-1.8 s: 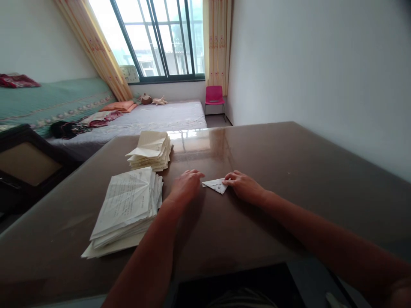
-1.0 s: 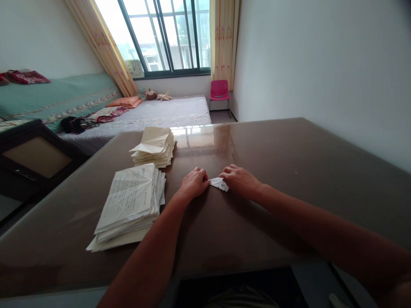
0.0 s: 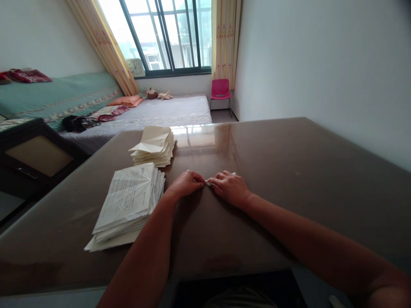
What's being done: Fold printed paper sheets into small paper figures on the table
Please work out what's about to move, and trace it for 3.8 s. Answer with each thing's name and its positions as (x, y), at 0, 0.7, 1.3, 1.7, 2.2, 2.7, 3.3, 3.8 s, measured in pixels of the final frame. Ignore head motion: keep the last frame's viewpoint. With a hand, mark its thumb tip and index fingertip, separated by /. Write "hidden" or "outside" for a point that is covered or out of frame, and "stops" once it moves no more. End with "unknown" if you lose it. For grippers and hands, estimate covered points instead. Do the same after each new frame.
small folded white printed paper: (211, 182) (208, 181) (211, 181) (215, 184) (215, 181) (218, 179) (221, 183) (223, 185)
right hand: (212, 185)/(210, 183) (212, 180)/(214, 182) (213, 186)/(212, 186) (219, 183)/(210, 181) (217, 187)/(208, 184) (216, 192)/(210, 186) (225, 181)/(224, 176) (224, 187)/(226, 181)

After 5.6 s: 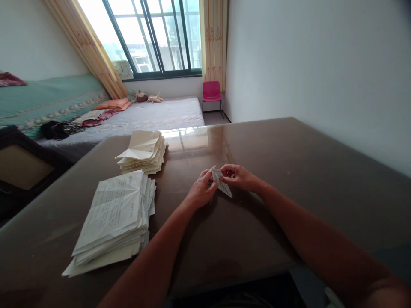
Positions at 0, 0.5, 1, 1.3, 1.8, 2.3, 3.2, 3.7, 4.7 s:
left hand: (218, 182)/(218, 168) (209, 181)/(215, 168) (211, 182)/(214, 177) (211, 187)/(217, 186) (217, 188)/(217, 190) (216, 188)/(217, 189) (215, 188)/(218, 191) (213, 187)/(214, 190) (213, 180)/(208, 186)
right hand: (220, 180)/(220, 178) (226, 176)/(223, 173) (224, 179)/(222, 175) (228, 182)/(223, 179) (229, 179)/(216, 177) (231, 180)/(218, 176) (229, 186)/(224, 189) (229, 185)/(225, 186) (222, 178)/(227, 181)

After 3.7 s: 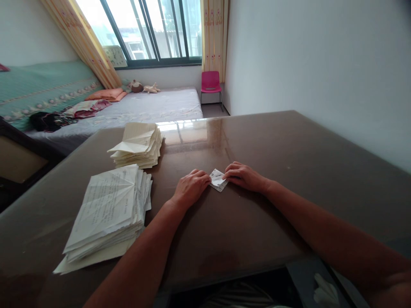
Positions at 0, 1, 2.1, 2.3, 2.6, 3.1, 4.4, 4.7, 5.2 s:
left hand: (211, 182)/(212, 185) (211, 175)/(206, 181) (212, 175)/(209, 175) (217, 180)/(220, 178) (217, 185)/(223, 179) (208, 187)/(210, 183) (212, 183)/(210, 184) (215, 178)/(217, 171) (217, 180)/(222, 179)
right hand: (228, 180)/(223, 181) (220, 173)/(225, 176) (227, 175)/(230, 176) (227, 176)/(230, 176) (228, 177)/(222, 177) (240, 184)/(228, 177) (226, 185)/(229, 181) (226, 184)/(228, 183) (224, 183)/(227, 176)

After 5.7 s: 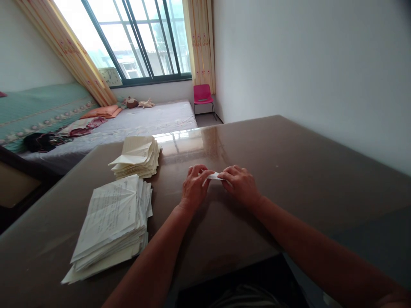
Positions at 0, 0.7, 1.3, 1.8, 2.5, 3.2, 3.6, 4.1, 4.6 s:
small folded white printed paper: (215, 177) (213, 185) (215, 184) (215, 184) (216, 183) (217, 184) (215, 183) (209, 183) (210, 181)
left hand: (210, 179)/(213, 173) (207, 192)/(211, 194) (209, 186)/(205, 190) (209, 186)/(204, 189) (214, 192)/(223, 188) (212, 193)/(214, 192) (211, 194)/(214, 193) (200, 184)/(208, 182) (201, 180)/(201, 180)
right hand: (222, 181)/(219, 178) (222, 190)/(219, 190) (222, 181)/(221, 181) (221, 183)/(223, 183) (232, 190)/(220, 185) (238, 193)/(224, 186) (231, 192)/(221, 187) (217, 188)/(212, 183) (218, 184)/(216, 184)

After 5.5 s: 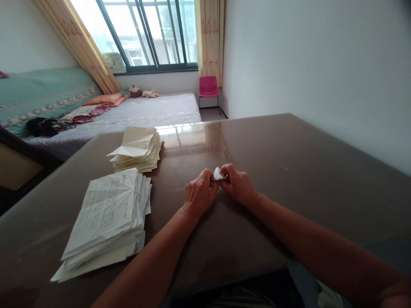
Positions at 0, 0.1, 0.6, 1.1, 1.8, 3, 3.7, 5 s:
left hand: (214, 181)/(213, 180) (215, 180)/(212, 180) (213, 181)/(213, 179) (210, 180)/(212, 178) (214, 176)/(216, 179) (221, 179)/(214, 176) (223, 188)/(216, 180) (217, 179)/(217, 180)
right hand: (221, 180)/(222, 174) (222, 180)/(223, 176) (226, 180)/(222, 176) (225, 180)/(220, 174) (223, 177)/(219, 175) (219, 182)/(224, 180) (219, 182)/(220, 182) (222, 177)/(219, 177)

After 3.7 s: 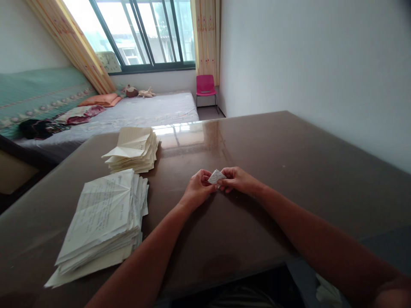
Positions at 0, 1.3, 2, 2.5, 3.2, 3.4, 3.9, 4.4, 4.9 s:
left hand: (221, 186)/(214, 178) (215, 178)/(214, 179) (213, 179)/(215, 181) (213, 181)/(214, 183) (210, 178)/(211, 178) (212, 180)/(216, 173) (204, 177)/(206, 178) (201, 179)/(203, 180) (205, 179)/(208, 181)
right hand: (216, 181)/(218, 181) (220, 176)/(217, 175) (220, 177)/(218, 178) (220, 180)/(219, 181) (222, 174)/(222, 175) (222, 173)/(223, 174) (229, 173)/(228, 171) (232, 175)/(227, 167) (216, 187)/(215, 176)

